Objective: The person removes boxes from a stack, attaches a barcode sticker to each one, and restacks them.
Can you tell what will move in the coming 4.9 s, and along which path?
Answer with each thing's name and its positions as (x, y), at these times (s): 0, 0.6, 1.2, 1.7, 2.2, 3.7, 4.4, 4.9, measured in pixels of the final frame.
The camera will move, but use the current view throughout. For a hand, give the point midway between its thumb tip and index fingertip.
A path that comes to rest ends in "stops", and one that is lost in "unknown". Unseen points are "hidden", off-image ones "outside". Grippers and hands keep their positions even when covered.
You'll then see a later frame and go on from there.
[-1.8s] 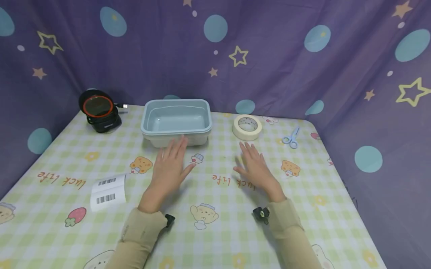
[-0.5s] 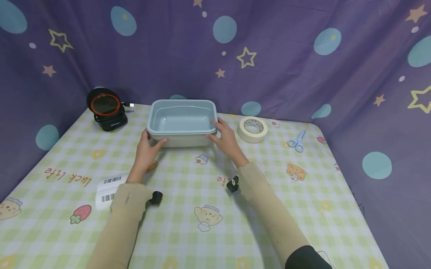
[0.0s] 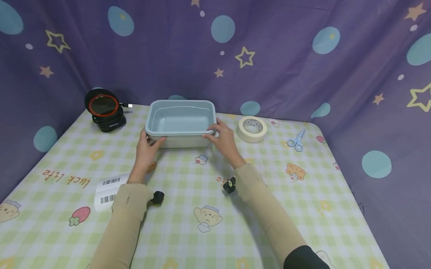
light blue plastic box: (181, 119) (182, 118) (182, 118) (182, 115) (180, 112) (186, 110) (193, 112) (201, 115)
left hand: (151, 130) (152, 131) (152, 130) (151, 129) (150, 128) (156, 127) (161, 127) (158, 130)
right hand: (201, 133) (200, 133) (205, 124) (204, 125) (201, 120) (204, 117) (213, 120) (220, 124)

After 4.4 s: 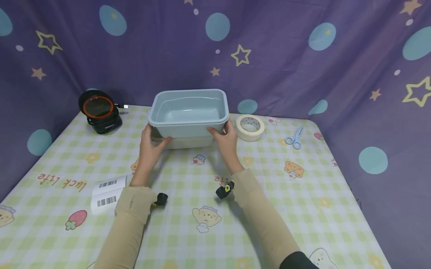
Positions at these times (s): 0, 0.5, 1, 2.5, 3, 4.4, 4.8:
light blue plastic box: (189, 112) (197, 115) (211, 123) (237, 153) (246, 160) (248, 170) (248, 169)
beige plastic box: (181, 141) (181, 141) (181, 141) (183, 126) (183, 126) (181, 126) (179, 125)
left hand: (157, 128) (154, 131) (152, 132) (151, 131) (151, 131) (148, 131) (146, 130)
right hand: (210, 119) (217, 123) (232, 132) (261, 159) (270, 165) (276, 178) (275, 178)

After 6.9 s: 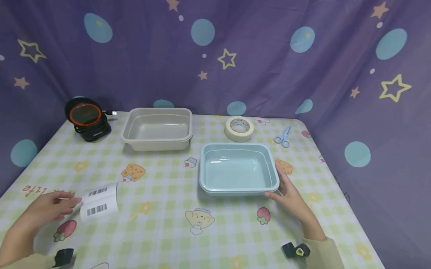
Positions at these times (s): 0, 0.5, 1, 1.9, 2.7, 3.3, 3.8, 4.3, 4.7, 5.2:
light blue plastic box: (238, 169) (238, 168) (237, 168) (233, 163) stops
white barcode label backing sheet: (98, 201) (98, 202) (100, 202) (141, 161) (211, 158) (216, 153) (215, 156) (215, 161) (214, 164) (215, 164)
white barcode sticker: (98, 192) (98, 192) (101, 190) (146, 149) (213, 147) (219, 144) (220, 145) (215, 149) (212, 151) (213, 153)
left hand: (72, 198) (79, 203) (82, 199) (129, 158) (194, 158) (202, 156) (206, 159) (209, 161) stops

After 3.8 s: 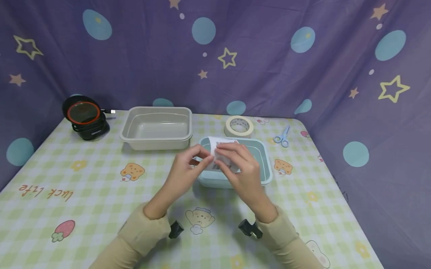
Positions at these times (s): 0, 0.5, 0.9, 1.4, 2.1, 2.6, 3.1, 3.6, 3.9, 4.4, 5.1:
white barcode label backing sheet: (219, 155) (218, 160) (218, 163) (219, 164) (224, 165) (227, 162) (228, 158) (227, 157) (226, 156) (202, 148) (155, 163)
white barcode sticker: (222, 144) (217, 148) (215, 151) (215, 152) (226, 155) (236, 148) (247, 141) (255, 139) (263, 136) (269, 135) (267, 136)
left hand: (208, 158) (210, 160) (211, 161) (211, 162) (211, 163) (209, 161) (208, 159) (207, 158) (206, 157) (182, 148) (135, 160)
right hand: (210, 155) (212, 157) (212, 158) (213, 159) (228, 151) (243, 143) (257, 136) (268, 132) (278, 130) (284, 128) (281, 128)

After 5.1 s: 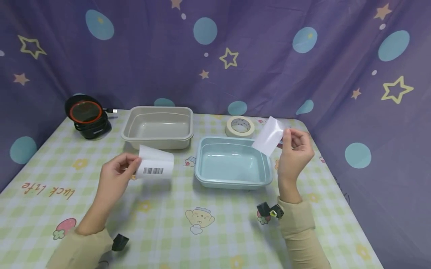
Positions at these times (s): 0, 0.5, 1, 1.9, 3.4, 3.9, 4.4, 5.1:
white barcode label backing sheet: (156, 162) (140, 174) (139, 181) hidden (139, 180) stops
white barcode sticker: (268, 136) (268, 137) (266, 137) (252, 141) (231, 143) (229, 146) (234, 160) (234, 182)
left hand: (136, 160) (122, 170) (119, 179) (173, 151) (220, 149) (213, 152) (217, 167) (218, 190)
right hand: (282, 129) (281, 129) (279, 128) (263, 133) (221, 152) (242, 141) (245, 162) (242, 187)

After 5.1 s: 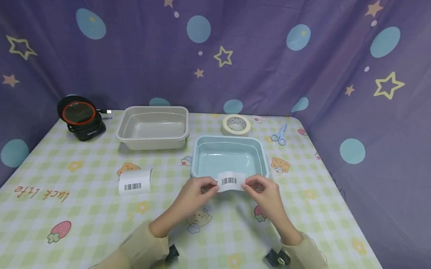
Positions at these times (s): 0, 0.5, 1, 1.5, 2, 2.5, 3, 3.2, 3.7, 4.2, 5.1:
light blue plastic box: (230, 161) (229, 152) (229, 147) stops
white barcode sticker: (230, 181) (228, 169) (228, 165) (227, 170) (226, 176) (228, 172) stops
left hand: (215, 189) (212, 175) (211, 171) (212, 175) (212, 180) (214, 180) (213, 177) (213, 176) (213, 175) (213, 175) (215, 180)
right hand: (238, 185) (236, 173) (235, 169) (233, 175) (232, 179) (233, 175) (234, 173) (235, 172) (235, 169) stops

